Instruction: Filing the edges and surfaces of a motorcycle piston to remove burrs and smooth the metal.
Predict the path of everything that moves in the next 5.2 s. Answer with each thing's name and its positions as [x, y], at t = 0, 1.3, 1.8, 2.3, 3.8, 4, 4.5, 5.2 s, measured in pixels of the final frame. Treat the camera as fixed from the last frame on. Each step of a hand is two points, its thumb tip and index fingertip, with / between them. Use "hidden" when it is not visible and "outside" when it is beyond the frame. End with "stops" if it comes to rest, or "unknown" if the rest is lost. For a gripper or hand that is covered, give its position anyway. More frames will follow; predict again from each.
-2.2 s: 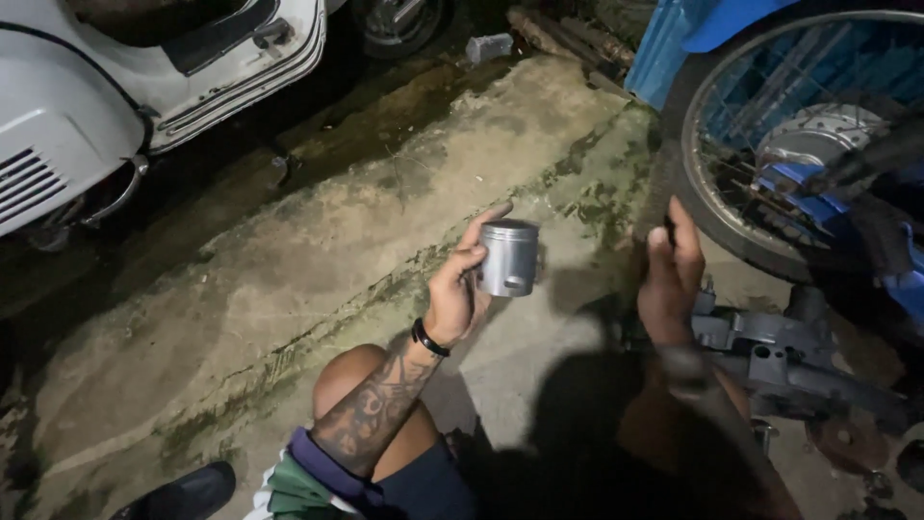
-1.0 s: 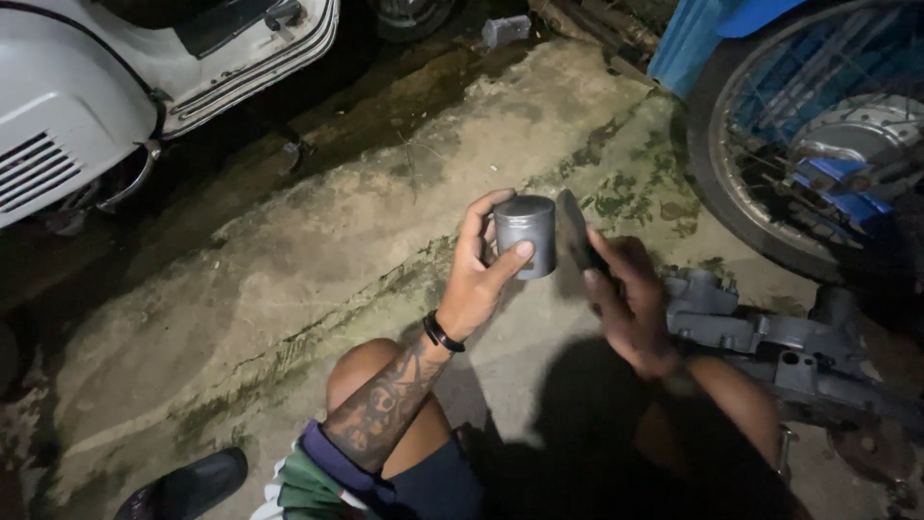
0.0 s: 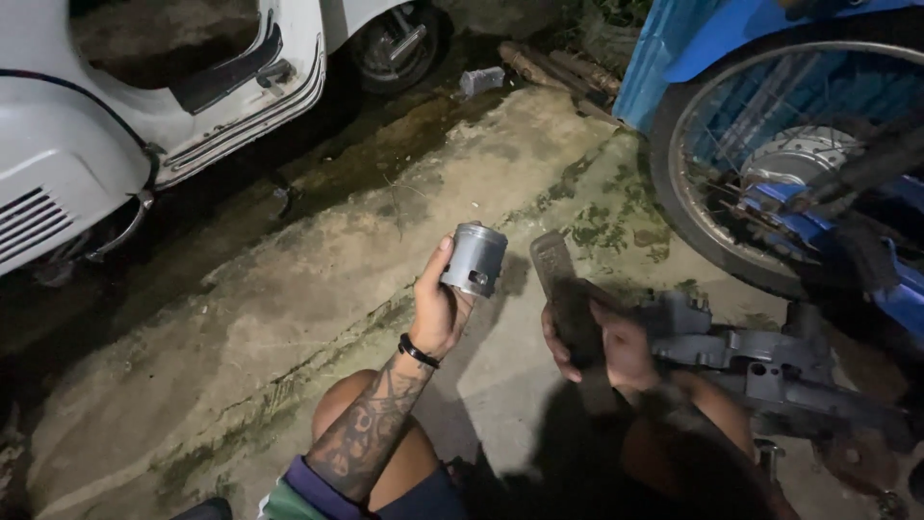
silver metal piston: [475, 260] [491, 262] [490, 271] [510, 289] [492, 272] [499, 277] [496, 280] [490, 270]
flat dark metal file: [575, 321] [586, 304] [573, 301] [571, 294] [546, 260] stops
left hand: [445, 239]/[470, 226] [478, 263]/[482, 229] [472, 260]/[496, 263] [504, 294]/[514, 252] [497, 276]/[495, 233] [506, 277]/[501, 240] [498, 284]/[495, 238] [471, 260]/[490, 234]
right hand: [596, 296]/[551, 303] [601, 271]/[569, 257] [577, 289]/[569, 252] [569, 298]/[579, 244] [567, 298]/[571, 245] [569, 293]/[569, 240] [565, 293]/[561, 242] [565, 285]/[567, 230]

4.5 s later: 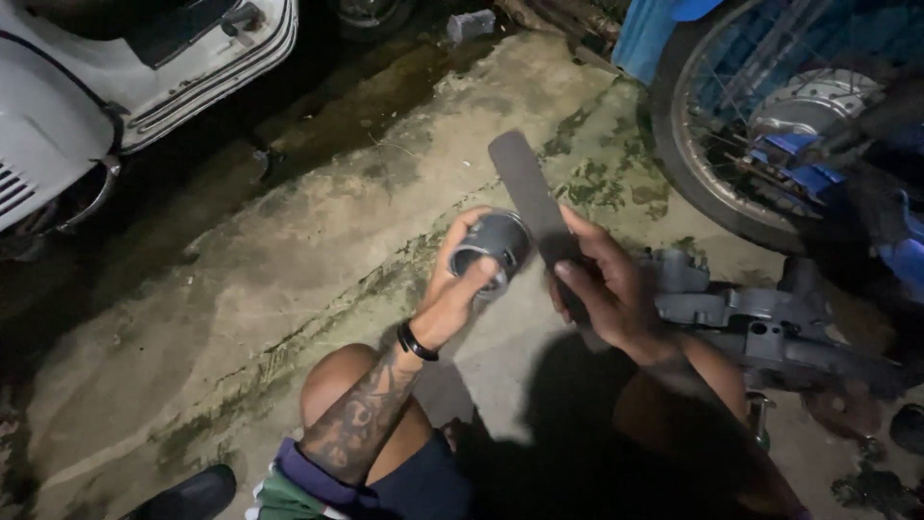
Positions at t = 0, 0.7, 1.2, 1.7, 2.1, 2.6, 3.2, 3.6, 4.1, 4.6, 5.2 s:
silver metal piston: [491, 253] [484, 242] [478, 242] [463, 215] [468, 217] [481, 226] [469, 221] [471, 224] [480, 228] [489, 235] [485, 241]
flat dark metal file: [546, 231] [548, 230] [626, 223] [538, 253] [550, 251] [562, 251] [573, 241] [557, 241] [557, 238] [590, 222] [558, 255]
left hand: [492, 259]/[490, 207] [464, 232]/[485, 203] [439, 281]/[482, 180] [442, 228]/[455, 177] [468, 237]/[450, 172] [485, 242]/[464, 183] [503, 247]/[455, 178] [505, 243]/[455, 183] [512, 250]/[466, 192] [470, 238]/[464, 206] [456, 219]/[477, 215]
right hand: [564, 266]/[561, 211] [564, 257]/[568, 198] [629, 229]/[621, 192] [540, 284]/[545, 236] [553, 277]/[556, 230] [556, 264]/[562, 219] [558, 258]/[568, 211] [552, 261]/[559, 214] [548, 258]/[562, 210] [585, 250]/[581, 205] [557, 265]/[545, 221]

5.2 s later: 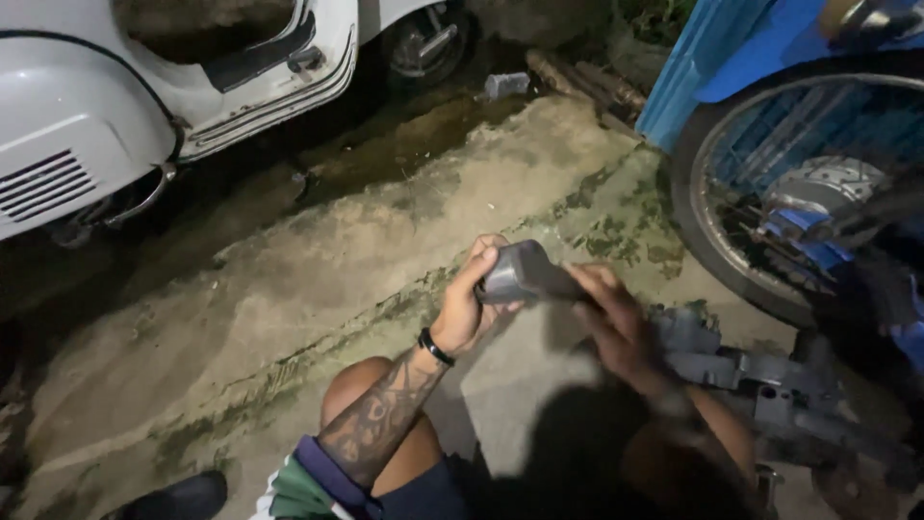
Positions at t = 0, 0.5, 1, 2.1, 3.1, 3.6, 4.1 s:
silver metal piston: [514, 272] [503, 286] [505, 280] [516, 269] [521, 289] [520, 285] [511, 277]
flat dark metal file: [580, 292] [552, 296] [557, 293] [601, 277] [588, 294] [574, 283] [584, 273]
left hand: [490, 249]/[508, 247] [483, 246]/[506, 259] [483, 250]/[505, 251] [535, 296]/[510, 236] [523, 301]/[524, 252] [519, 295]/[526, 259] [492, 280]/[506, 247]
right hand: [579, 300]/[570, 259] [570, 306]/[559, 268] [568, 306]/[557, 267] [604, 293]/[592, 255] [599, 298]/[583, 270] [595, 301]/[577, 269] [589, 300]/[577, 267]

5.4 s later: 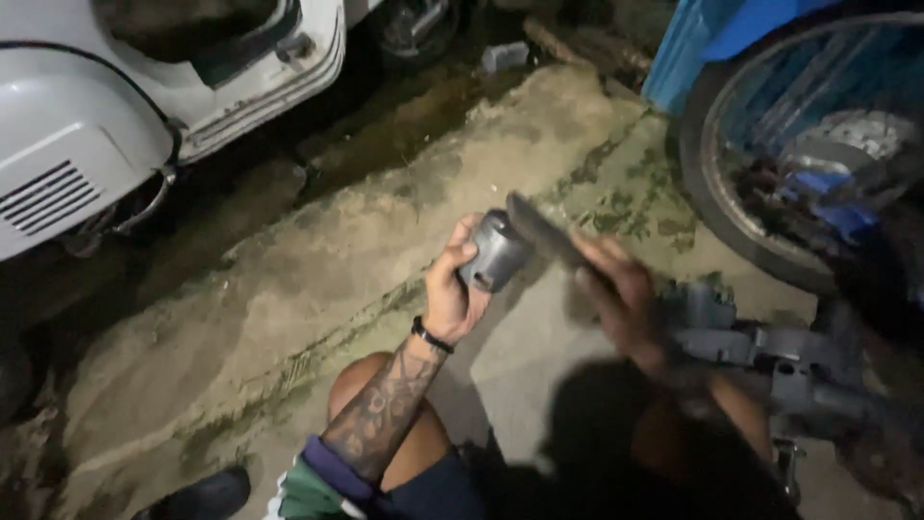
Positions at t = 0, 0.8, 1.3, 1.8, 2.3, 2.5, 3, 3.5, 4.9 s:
silver metal piston: [497, 251] [487, 246] [488, 258] [489, 239] [513, 251] [509, 240] [499, 253] [491, 251] [519, 229]
flat dark metal file: [575, 256] [569, 250] [567, 264] [620, 225] [574, 285] [585, 258] [589, 245] [621, 210] [586, 256]
left hand: [469, 246]/[485, 212] [458, 221]/[495, 236] [462, 224]/[488, 233] [458, 222]/[479, 215] [490, 254]/[500, 193] [484, 243]/[504, 193] [478, 240]/[511, 199] [465, 239]/[496, 202] [514, 241]/[499, 195]
right hand: [582, 271]/[571, 233] [572, 280]/[560, 242] [575, 282]/[558, 243] [615, 241]/[620, 211] [577, 289]/[576, 250] [584, 282]/[580, 238] [581, 264]/[577, 227] [631, 232]/[624, 213] [576, 284]/[578, 237]

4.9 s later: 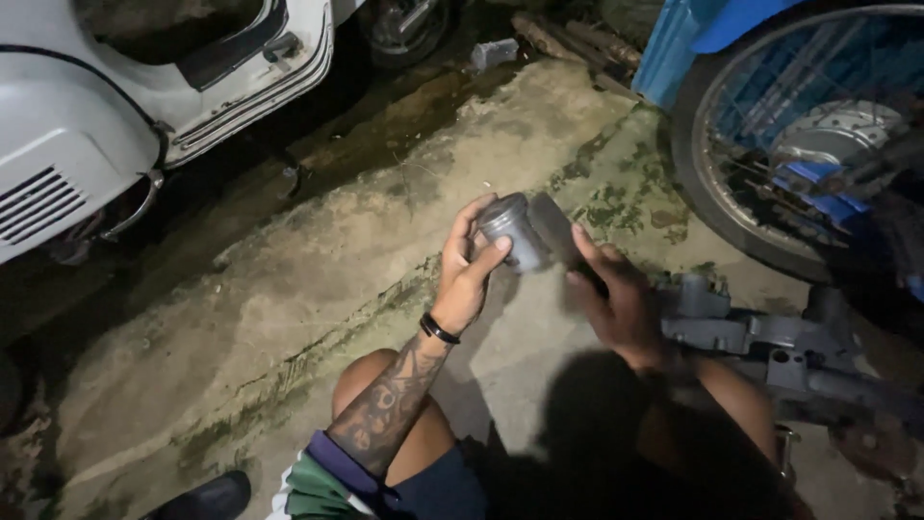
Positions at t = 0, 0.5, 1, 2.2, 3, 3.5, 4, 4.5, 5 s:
silver metal piston: [511, 234] [520, 242] [496, 238] [482, 240] [506, 240] [500, 260] [491, 265] [481, 256] [490, 257]
flat dark metal file: [577, 260] [581, 264] [606, 250] [587, 261] [576, 272] [558, 298] [541, 302] [529, 292] [540, 293]
left hand: [506, 245]/[490, 200] [509, 248]/[495, 205] [472, 228]/[488, 192] [452, 236]/[471, 195] [496, 247]/[483, 198] [473, 226]/[502, 217] [449, 222]/[487, 235] [432, 224]/[474, 233] [443, 220]/[476, 223]
right hand: [568, 288]/[569, 241] [572, 281]/[570, 231] [597, 257]/[599, 216] [594, 273]/[597, 224] [564, 289]/[569, 243] [553, 304]/[551, 263] [545, 305]/[532, 264] [527, 301]/[516, 253] [529, 304]/[522, 255]

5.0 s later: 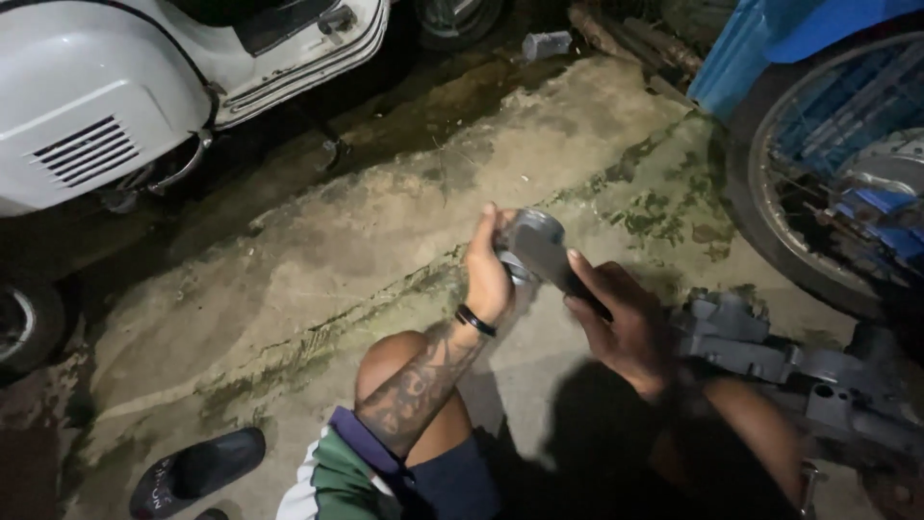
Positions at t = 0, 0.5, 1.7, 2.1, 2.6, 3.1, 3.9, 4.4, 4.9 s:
silver metal piston: [528, 246] [526, 241] [510, 215] [538, 227] [540, 237] [536, 248] [541, 250] [539, 240] [532, 242]
flat dark metal file: [580, 286] [579, 284] [645, 238] [605, 266] [623, 247] [627, 239] [633, 231] [628, 252] [607, 264]
left hand: [484, 204]/[517, 210] [484, 203]/[516, 209] [481, 206]/[498, 171] [518, 225]/[521, 178] [521, 217]/[548, 192] [518, 225]/[547, 199] [524, 215]/[552, 209] [513, 212]/[537, 217] [503, 214]/[530, 218]
right hand: [567, 297]/[565, 245] [569, 291]/[566, 242] [645, 259]/[651, 222] [593, 280]/[601, 232] [594, 268]/[587, 230] [602, 253]/[598, 229] [600, 254]/[595, 222] [584, 260]/[586, 238] [581, 273]/[567, 238]

